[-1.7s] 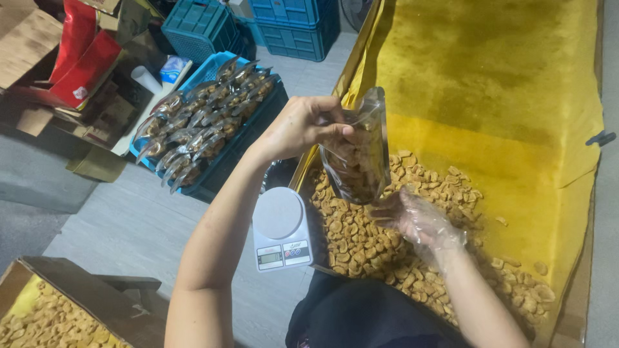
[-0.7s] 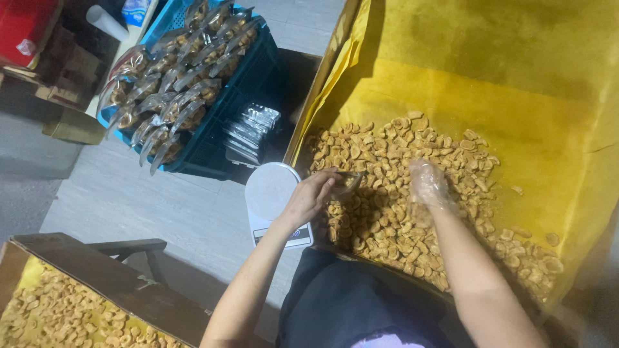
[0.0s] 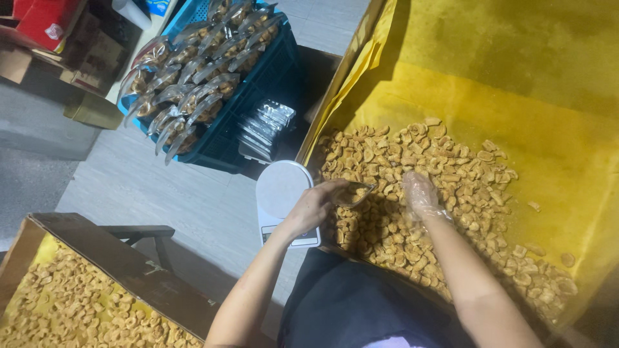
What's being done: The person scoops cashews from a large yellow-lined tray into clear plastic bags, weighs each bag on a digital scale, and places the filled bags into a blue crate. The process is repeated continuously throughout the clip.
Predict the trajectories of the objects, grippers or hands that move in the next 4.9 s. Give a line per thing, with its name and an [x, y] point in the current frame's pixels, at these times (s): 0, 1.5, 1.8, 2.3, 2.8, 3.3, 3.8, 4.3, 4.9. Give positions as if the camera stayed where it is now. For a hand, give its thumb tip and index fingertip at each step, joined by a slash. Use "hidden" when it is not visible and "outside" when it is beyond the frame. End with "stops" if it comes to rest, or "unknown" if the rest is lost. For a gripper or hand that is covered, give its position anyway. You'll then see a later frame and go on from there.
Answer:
clear plastic pouch: [350, 196] [366, 211] [387, 246] [395, 250] [395, 247] [393, 247] [383, 257] [383, 245] [291, 203]
left hand: [327, 203]/[346, 180] [361, 182]/[355, 182] [387, 198]/[388, 191] [394, 196]/[385, 201] [402, 183]/[396, 181] [379, 199]/[373, 192] [383, 206]/[377, 197] [327, 185]/[320, 182] [275, 193]/[283, 182]
right hand: [406, 181]/[403, 181] [377, 193]/[388, 173] [414, 191]/[403, 179] [419, 195]/[404, 177] [421, 202]/[417, 194] [425, 197]/[426, 190] [409, 209]/[398, 199] [410, 197]/[406, 194] [311, 191]/[295, 180]

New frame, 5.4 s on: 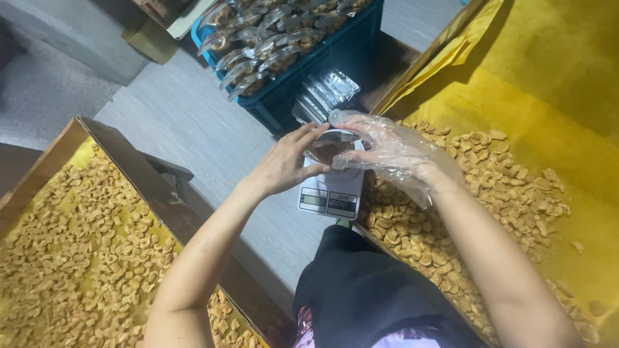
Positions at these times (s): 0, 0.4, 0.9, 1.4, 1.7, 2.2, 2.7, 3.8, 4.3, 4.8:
clear plastic pouch: [330, 152] [330, 157] [328, 144] outside outside outside stops
clear plastic pouch: hidden hidden hidden hidden hidden hidden hidden [320, 106] [484, 161] [516, 176]
left hand: [326, 170]/[325, 124] [325, 176]/[325, 127] [311, 138]/[331, 121] outside outside outside [319, 112]/[313, 120] [326, 111]/[323, 105] [484, 196]/[478, 194] [497, 186]/[504, 182]
right hand: [340, 165]/[335, 126] [362, 148]/[362, 114] [342, 133]/[330, 122] outside outside outside [346, 79]/[340, 72] [399, 122]/[397, 116] [514, 186]/[490, 194] [512, 185]/[499, 187]

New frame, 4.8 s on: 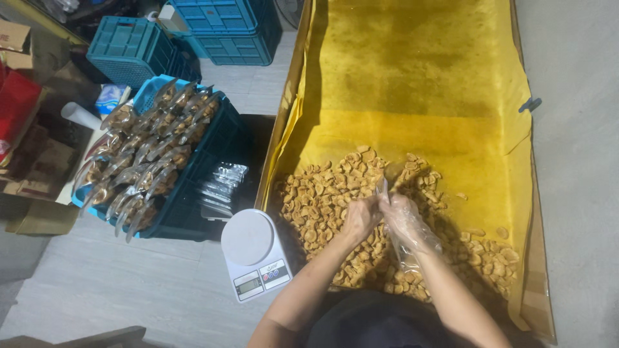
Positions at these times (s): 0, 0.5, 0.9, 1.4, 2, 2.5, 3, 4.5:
clear plastic pouch: [381, 191] [367, 196] [359, 179] [357, 203] [359, 196] [366, 200] [303, 157] [317, 202]
left hand: [376, 204]/[379, 198] [354, 208]/[353, 178] [341, 193]/[329, 174] [313, 191]/[309, 189] [321, 183]/[319, 185] [326, 191]/[325, 188] [284, 167]/[298, 142] [309, 213]/[310, 186]
right hand: [379, 201]/[374, 206] [372, 189]/[369, 197] [351, 191]/[348, 203] [394, 193]/[389, 187] [384, 211]/[386, 210] [374, 201]/[372, 206] [351, 142]/[361, 118] [354, 230]/[352, 226]

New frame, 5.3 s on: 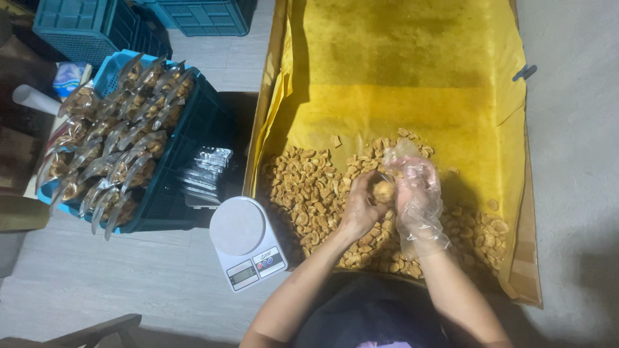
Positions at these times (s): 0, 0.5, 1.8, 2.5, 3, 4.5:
clear plastic pouch: [381, 189] [346, 189] [329, 192] [383, 191] [371, 193] [364, 195]
left hand: [390, 205]/[374, 170] [337, 202]/[339, 174] [323, 210]/[323, 172] [388, 206]/[376, 168] [358, 199]/[369, 175] [350, 201]/[361, 176]
right hand: [409, 175]/[407, 160] [397, 177]/[421, 164] [367, 224]/[372, 203] [422, 168]/[412, 167] [471, 177]/[450, 180] [450, 175]/[455, 160]

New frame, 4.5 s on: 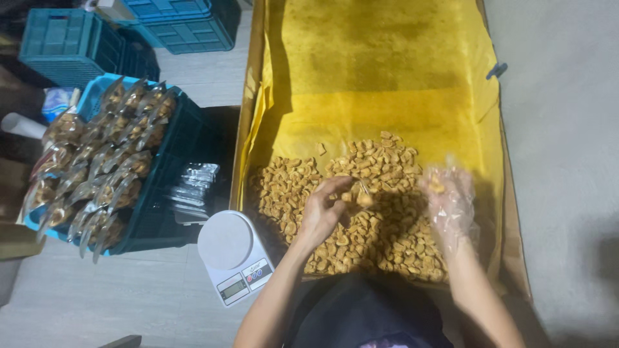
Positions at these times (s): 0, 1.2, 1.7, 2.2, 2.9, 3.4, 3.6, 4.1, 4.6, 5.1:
clear plastic pouch: [356, 197] [187, 268] [180, 273] [180, 273] [180, 273] [180, 273] [180, 273] [180, 273] [191, 264] [193, 270]
left hand: [344, 205]/[352, 179] [158, 272]/[155, 254] [138, 280]/[130, 262] [157, 276]/[146, 258] [159, 270]/[138, 253] [156, 274]/[139, 255] [144, 275]/[124, 258] [146, 280]/[128, 265] [200, 288]/[178, 254] [189, 280]/[181, 265]
right hand: [437, 172]/[442, 157] [312, 225]/[315, 206] [263, 215]/[258, 200] [181, 277]/[169, 269] [183, 267]/[164, 249] [189, 252]/[166, 246] [231, 222]/[186, 206] [219, 192]/[201, 176] [210, 210]/[192, 202] [194, 275]/[186, 257]

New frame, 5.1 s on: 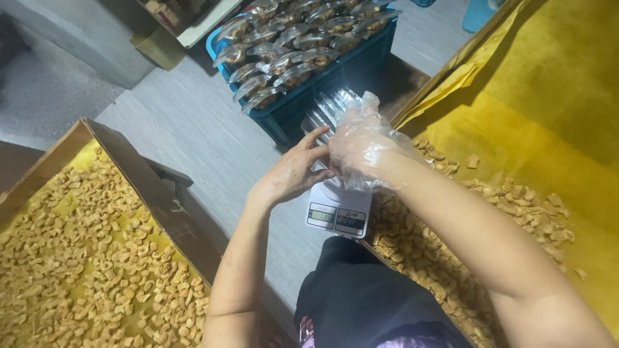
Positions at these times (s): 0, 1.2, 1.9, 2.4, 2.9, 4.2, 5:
clear plastic pouch: [343, 172] [343, 163] [356, 158] [433, 161] [534, 111] [516, 130] [443, 124]
left hand: [334, 177]/[333, 161] [320, 169]/[317, 152] [352, 162]/[348, 149] [429, 116]/[406, 115] [519, 71]/[500, 73] [506, 85]/[517, 78] [440, 76]/[432, 61]
right hand: [344, 177]/[344, 157] [457, 80]/[409, 98] [442, 163]/[431, 122] [489, 128]/[487, 113] [546, 179]/[519, 175] [583, 134]/[533, 96] [475, 183]/[443, 189]

